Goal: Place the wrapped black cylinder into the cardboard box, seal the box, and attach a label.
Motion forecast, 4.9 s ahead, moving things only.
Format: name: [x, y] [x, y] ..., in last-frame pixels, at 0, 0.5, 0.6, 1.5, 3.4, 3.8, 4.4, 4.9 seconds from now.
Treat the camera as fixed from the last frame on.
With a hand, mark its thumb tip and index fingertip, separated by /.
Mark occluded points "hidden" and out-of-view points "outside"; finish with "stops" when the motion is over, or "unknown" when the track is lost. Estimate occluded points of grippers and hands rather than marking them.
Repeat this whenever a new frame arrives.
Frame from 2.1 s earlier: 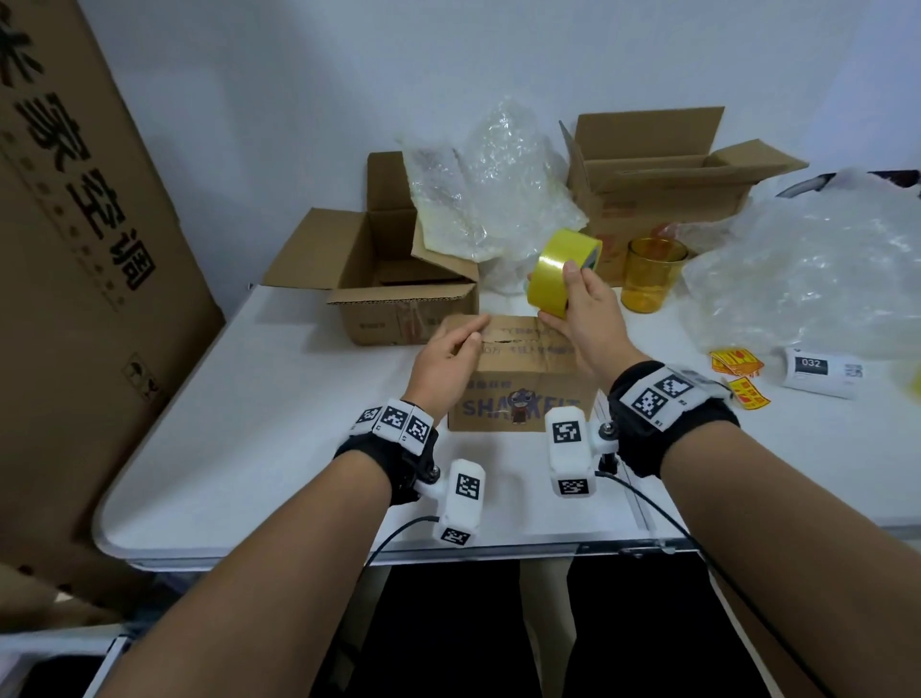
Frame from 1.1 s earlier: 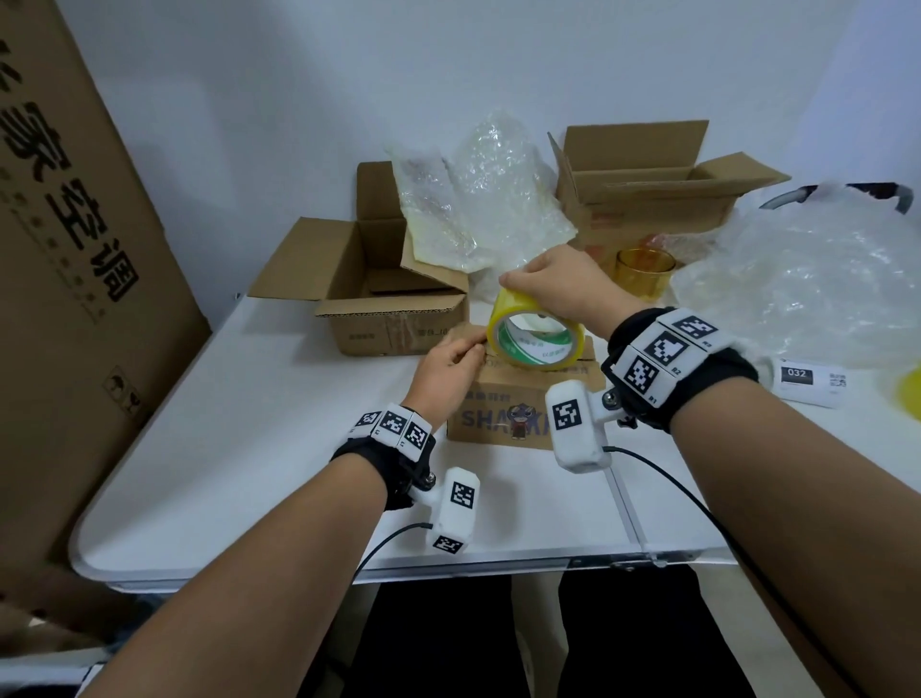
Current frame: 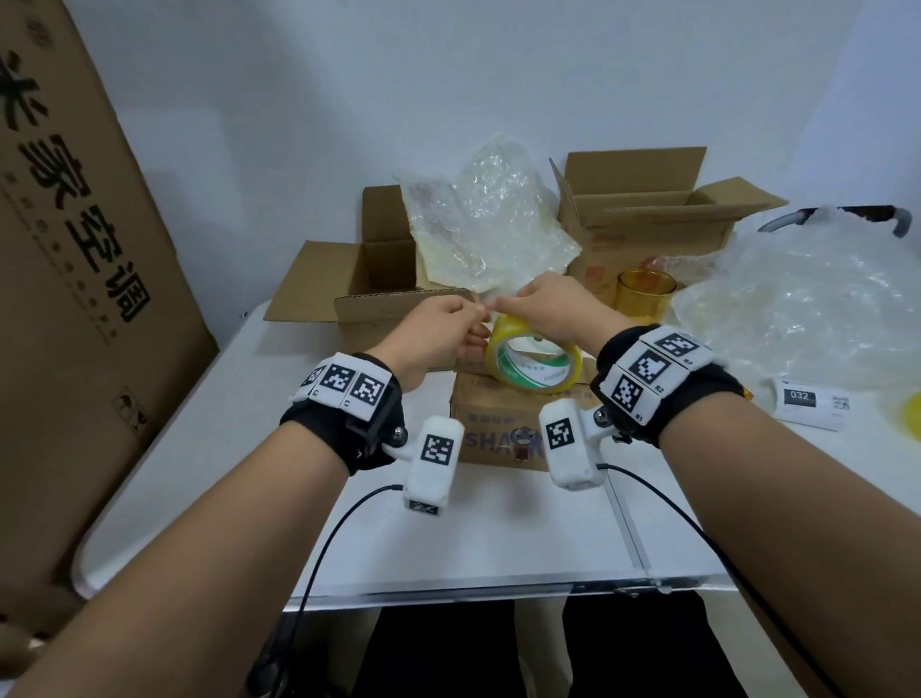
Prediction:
yellow tape roll with green core: [534, 355] [531, 356] [530, 354] [526, 355] [527, 345] [563, 354] [541, 352] [533, 357]
left hand: [488, 303]/[493, 325] [508, 309]/[500, 317] [494, 312]/[493, 314] [485, 294]/[488, 318] [486, 339]/[498, 338] [489, 359]/[498, 351] [482, 346]/[467, 344] [454, 366]/[447, 353]
right hand: [488, 299]/[529, 330] [513, 272]/[506, 281] [505, 275]/[501, 297] [492, 274]/[504, 312] [515, 283]/[529, 325] [522, 298]/[566, 314] [507, 300]/[532, 325] [489, 314]/[525, 320]

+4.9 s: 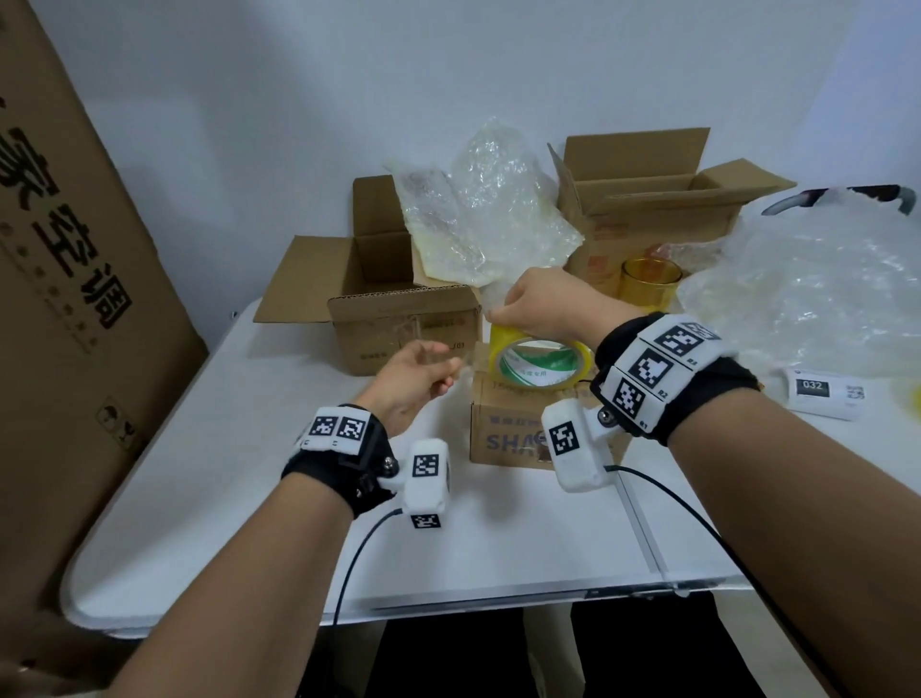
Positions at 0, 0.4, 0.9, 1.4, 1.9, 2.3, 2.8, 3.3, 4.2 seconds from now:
yellow tape roll with green core: [540, 355] [534, 358] [529, 359] [532, 358] [533, 357] [529, 347] [603, 358] [601, 360] [667, 370]
left hand: [456, 366]/[448, 352] [465, 372]/[452, 367] [471, 367]/[476, 378] [458, 407]/[466, 390] [505, 427]/[496, 330] [515, 425]/[506, 341] [508, 425]/[499, 340] [523, 430]/[521, 343] [522, 430]/[517, 339]
right hand: [492, 311]/[531, 317] [489, 313]/[527, 321] [479, 319]/[507, 332] [483, 314]/[518, 320] [482, 314]/[514, 321] [491, 289]/[539, 314] [537, 315]/[589, 325] [543, 317]/[592, 322] [594, 311]/[673, 322]

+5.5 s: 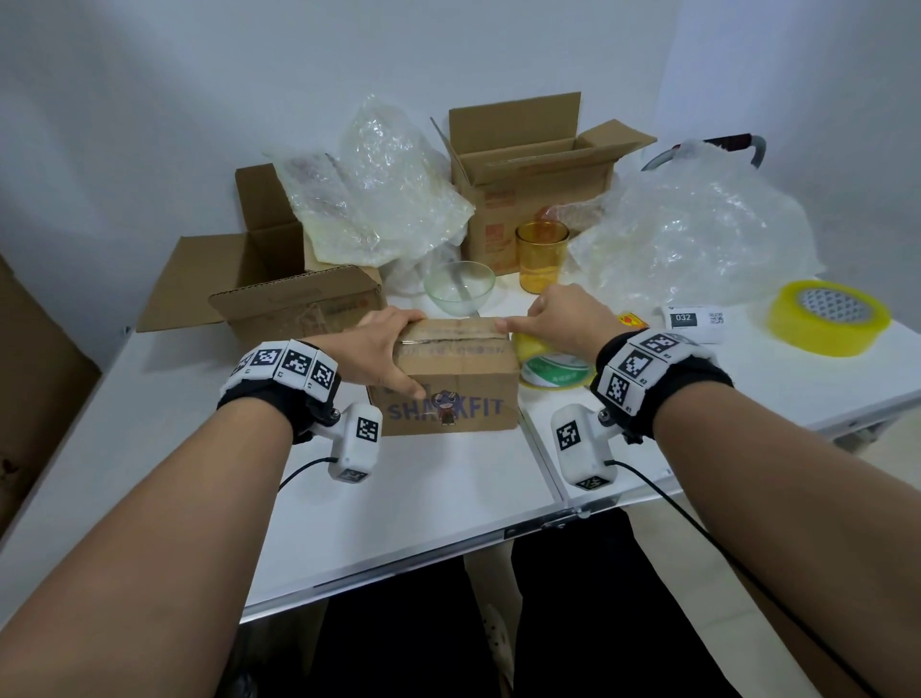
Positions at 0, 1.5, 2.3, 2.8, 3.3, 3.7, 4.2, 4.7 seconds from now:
small SHARKFIT cardboard box: [449, 376] [447, 333] [447, 331] [446, 327] [447, 324] [447, 324] [456, 325] [447, 324]
yellow tape roll with green core: [554, 361] [522, 383] [517, 395] [510, 400] [503, 387] stops
black-handled scissors: hidden hidden [601, 355] [601, 355] [601, 355] [569, 351] [550, 287] [463, 306]
left hand: [424, 395]/[423, 316] [441, 360]/[471, 300] [458, 328]/[469, 307] [486, 332]/[473, 318] [480, 339]/[471, 318] [478, 338]/[468, 304] [461, 351]/[462, 302] [436, 346]/[425, 312]
right hand: [494, 322]/[547, 336] [498, 324]/[512, 350] [495, 353]/[490, 379] [487, 354]/[489, 383] [598, 350]/[595, 349] [576, 369]/[585, 356] [540, 325]/[537, 299] [477, 337]/[464, 306]

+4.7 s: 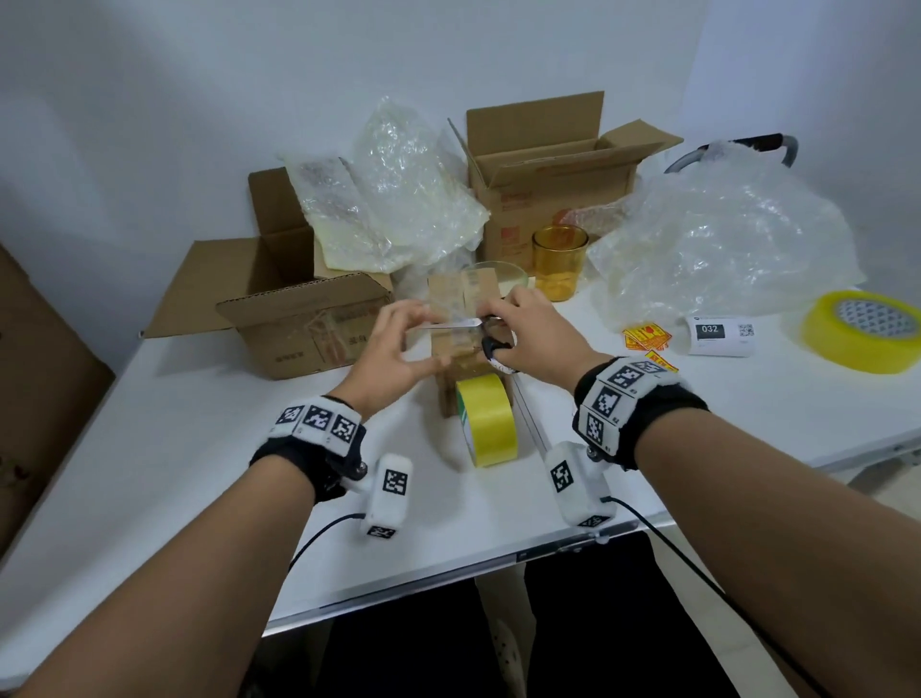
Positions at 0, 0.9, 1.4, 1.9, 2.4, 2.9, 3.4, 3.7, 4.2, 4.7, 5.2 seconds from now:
yellow tape roll with green core: [486, 419] [461, 420] [458, 435] [451, 444] [446, 444] [446, 445] [446, 445] [444, 446] [432, 444] [378, 425] [309, 393]
black-handled scissors: [478, 330] [440, 342] [441, 335] [437, 345] [474, 324] [524, 407] [491, 397] [490, 396] [497, 401] [495, 394] [503, 393]
left hand: [449, 358]/[438, 322] [461, 385]/[465, 418] [461, 384]/[451, 410] [452, 390]/[457, 396] [451, 394]/[459, 396] [450, 396]/[456, 396] [450, 394]/[457, 393] [449, 395]/[457, 395] [442, 389]/[450, 391] [392, 372]/[398, 373] [361, 380]/[377, 353]
right hand: [492, 348]/[479, 316] [478, 352]/[460, 322] [470, 351]/[456, 318] [468, 349]/[456, 317] [472, 325]/[475, 317] [529, 417]/[547, 406] [501, 407]/[514, 400] [510, 407]/[510, 403] [503, 417]/[513, 406] [497, 411]/[506, 389] [524, 393]/[497, 378]

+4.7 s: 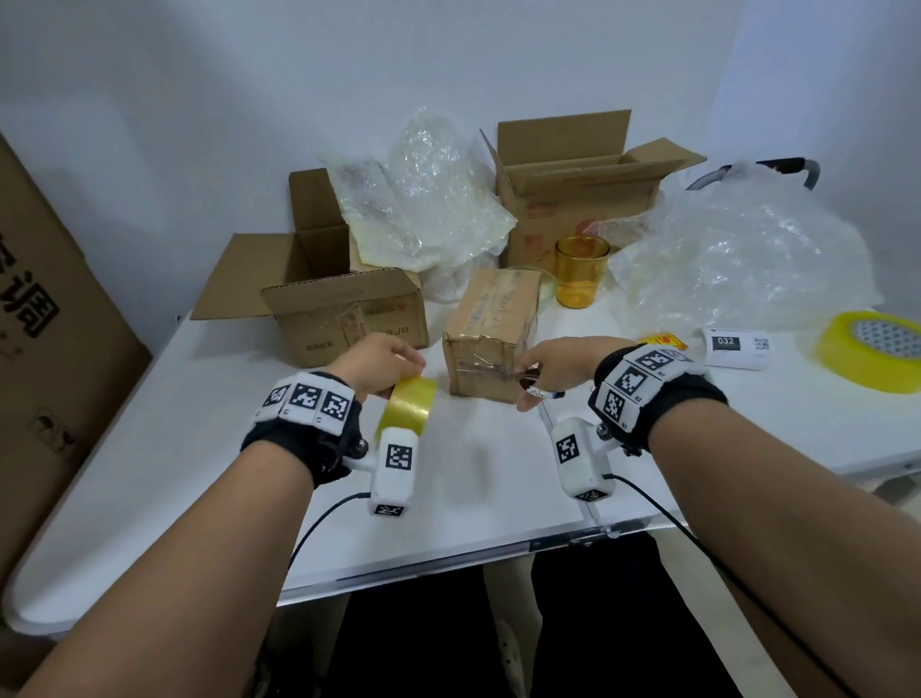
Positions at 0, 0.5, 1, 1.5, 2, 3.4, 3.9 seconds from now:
small SHARKFIT cardboard box: [491, 331] [491, 331] [502, 330] [501, 341] [495, 337] [473, 360] [470, 356]
yellow tape roll with green core: [407, 410] [343, 377] [361, 383] stops
black-handled scissors: [524, 381] [528, 384] [563, 411] [595, 385] stops
left hand: [420, 364]/[425, 365] [388, 370]/[404, 346] [433, 358]/[493, 312] [476, 326]/[506, 310] [485, 336]/[505, 317] [455, 359]/[450, 312] [445, 358]/[428, 311]
right hand: [517, 406]/[526, 386] [544, 391]/[518, 376] [585, 415]/[566, 401] [571, 373]/[547, 373] [505, 389]/[484, 383] [524, 312]/[519, 298] [500, 312]/[513, 308]

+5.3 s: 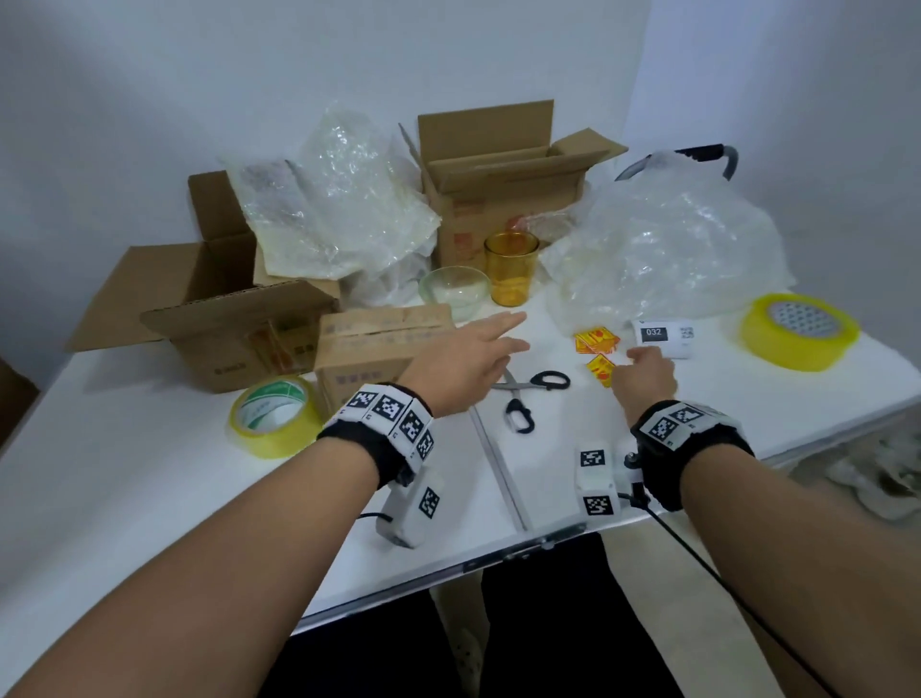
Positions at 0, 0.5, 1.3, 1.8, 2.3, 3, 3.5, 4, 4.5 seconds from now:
yellow and red label sticker: [603, 370] [584, 354] [391, 329] [389, 329] [393, 339] [385, 344] [376, 338] [379, 333] [387, 336]
left hand: [505, 355]/[525, 341] [505, 319]/[527, 308] [376, 324]/[379, 321] [371, 338]/[379, 351] [384, 360]/[389, 362] [392, 361]/[394, 365] [384, 344]/[392, 354] [386, 338]/[391, 348] [392, 343]/[390, 353]
right hand: [625, 375]/[630, 356] [609, 347]/[601, 348] [414, 312]/[409, 306] [409, 311]/[406, 310] [411, 318]/[410, 312] [406, 343]/[400, 336] [394, 349]/[395, 345] [398, 341]/[391, 344] [404, 345]/[403, 350]

